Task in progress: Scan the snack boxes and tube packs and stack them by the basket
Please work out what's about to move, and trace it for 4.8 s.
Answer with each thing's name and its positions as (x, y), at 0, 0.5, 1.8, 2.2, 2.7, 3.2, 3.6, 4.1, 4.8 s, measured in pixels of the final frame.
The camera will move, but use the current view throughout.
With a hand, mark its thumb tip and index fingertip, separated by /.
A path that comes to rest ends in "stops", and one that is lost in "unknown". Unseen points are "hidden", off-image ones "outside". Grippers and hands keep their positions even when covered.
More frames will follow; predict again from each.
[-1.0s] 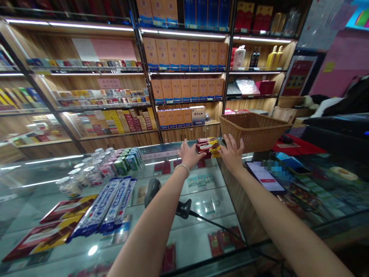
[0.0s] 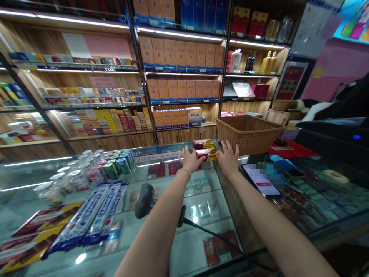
left hand: (204, 157)/(196, 151) (204, 157)/(195, 151) (204, 158)/(196, 151) (207, 158)/(192, 144) (207, 156)/(190, 143) (169, 148)/(157, 133) (130, 162)/(125, 143) (85, 179)/(80, 158) (9, 227)/(12, 207)
right hand: (218, 155)/(216, 153) (216, 158)/(215, 152) (215, 159)/(214, 150) (213, 159)/(212, 146) (213, 159)/(212, 146) (205, 156)/(205, 144) (180, 156)/(179, 141) (148, 168)/(151, 149) (57, 229)/(71, 196)

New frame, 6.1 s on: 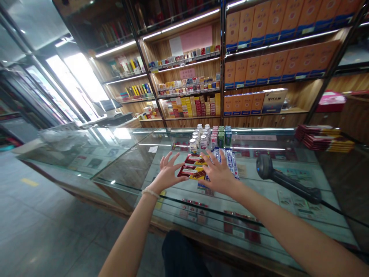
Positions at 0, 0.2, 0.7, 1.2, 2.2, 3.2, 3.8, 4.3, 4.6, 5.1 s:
red and yellow snack box: (192, 172) (192, 172) (192, 173) (193, 160) (252, 131) (263, 135) (264, 141) (260, 140) (265, 144) (268, 141)
left hand: (187, 179)/(185, 165) (186, 181)/(183, 164) (185, 180)/(182, 166) (185, 169)/(179, 152) (240, 139)/(232, 124) (250, 146)/(254, 125) (254, 148)/(255, 133) (256, 147)/(255, 129) (264, 152)/(261, 133) (266, 153)/(263, 130)
right hand: (197, 181)/(202, 167) (197, 182)/(203, 166) (198, 180)/(204, 167) (201, 168)/(204, 152) (262, 138)/(267, 122) (270, 145)/(276, 128) (261, 150)/(264, 134) (282, 140)/(281, 122) (266, 150)/(269, 129) (269, 149)/(272, 132)

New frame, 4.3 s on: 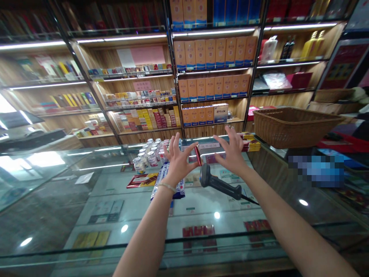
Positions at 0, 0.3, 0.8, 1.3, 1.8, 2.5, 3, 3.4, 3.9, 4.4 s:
red and yellow snack box: (198, 155) (201, 159) (204, 156) (204, 153) (204, 153) (199, 148) (198, 150) (197, 148) (189, 145) (193, 147)
black handheld barcode scanner: (219, 183) (219, 183) (219, 183) (219, 183) (219, 183) (219, 183) (219, 183) (219, 182) (225, 158) (230, 158)
left hand: (200, 162)/(196, 145) (206, 165)/(201, 148) (207, 166)/(201, 145) (203, 162)/(193, 139) (199, 161)/(193, 146) (196, 158)/(190, 144) (194, 160)/(188, 145) (194, 158)/(187, 144) (186, 155)/(178, 142) (190, 156)/(181, 143)
right hand: (217, 152)/(213, 137) (209, 163)/(207, 143) (210, 161)/(210, 146) (213, 156)/(214, 144) (215, 157)/(214, 144) (209, 169)/(217, 144) (208, 188)/(214, 165) (215, 186)/(216, 177) (221, 165)/(221, 161) (220, 165)/(227, 164)

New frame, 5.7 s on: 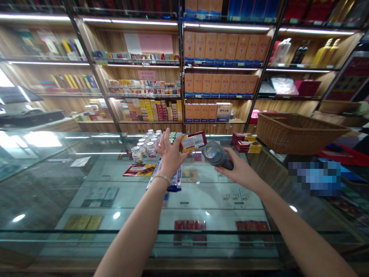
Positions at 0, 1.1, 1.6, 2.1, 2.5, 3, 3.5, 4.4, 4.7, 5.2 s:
red and yellow snack box: (193, 142) (194, 141) (194, 141) (194, 142) (194, 142) (197, 142) (204, 147) (205, 149) (207, 152) (210, 157)
black handheld barcode scanner: (223, 159) (216, 173) (216, 175) stops
left hand: (189, 151)/(183, 137) (189, 152)/(183, 136) (190, 152)/(183, 136) (190, 153)/(184, 137) (190, 152)/(184, 137) (193, 152)/(186, 137) (199, 157)/(195, 140) (202, 160)/(203, 138) (202, 158)/(203, 142) (207, 162)/(206, 143)
right hand: (214, 168)/(217, 152) (213, 178)/(210, 162) (213, 178)/(209, 162) (213, 179)/(210, 162) (212, 178)/(211, 162) (211, 169)/(213, 154) (214, 156)/(215, 136) (213, 159)/(217, 142) (209, 164)/(212, 144) (217, 154)/(218, 137)

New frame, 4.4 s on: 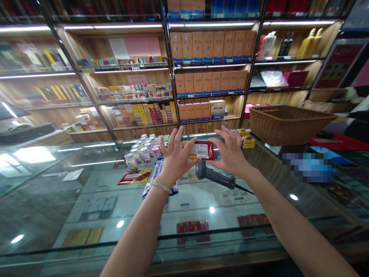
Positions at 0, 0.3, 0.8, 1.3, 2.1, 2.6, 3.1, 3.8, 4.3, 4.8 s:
red and yellow snack box: (199, 150) (201, 152) (204, 157) (209, 163) (203, 147) (201, 146) (206, 144) (217, 136) (241, 125) (242, 131)
left hand: (196, 160)/(195, 139) (197, 159)/(196, 143) (202, 163)/(199, 144) (206, 166)/(206, 147) (194, 159)/(184, 134) (189, 156)/(187, 139) (197, 156)/(190, 140) (208, 146)/(202, 131) (235, 134)/(227, 121) (238, 138)/(230, 129)
right hand: (207, 159)/(209, 141) (203, 164)/(204, 145) (211, 153)/(210, 136) (206, 162)/(204, 145) (213, 153)/(216, 139) (212, 154)/(215, 138) (218, 150)/(223, 132) (230, 140)/(231, 133) (253, 130)/(255, 125) (254, 137)/(254, 131)

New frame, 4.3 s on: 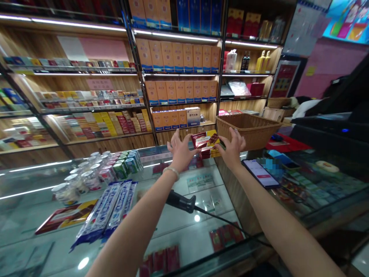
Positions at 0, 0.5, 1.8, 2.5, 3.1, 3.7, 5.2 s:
red and yellow snack box: (205, 139) (209, 144) (209, 146) stops
left hand: (199, 149)/(191, 136) (205, 152)/(198, 143) (203, 151)/(199, 149) (203, 151)/(199, 149) (204, 153)/(193, 140) (202, 151)/(191, 140) (120, 186)/(115, 169)
right hand: (217, 144)/(218, 138) (220, 149)/(219, 143) (216, 155)/(215, 147) (216, 156)/(216, 146) (213, 154)/(214, 143) (211, 155)/(212, 144) (166, 174)/(167, 161)

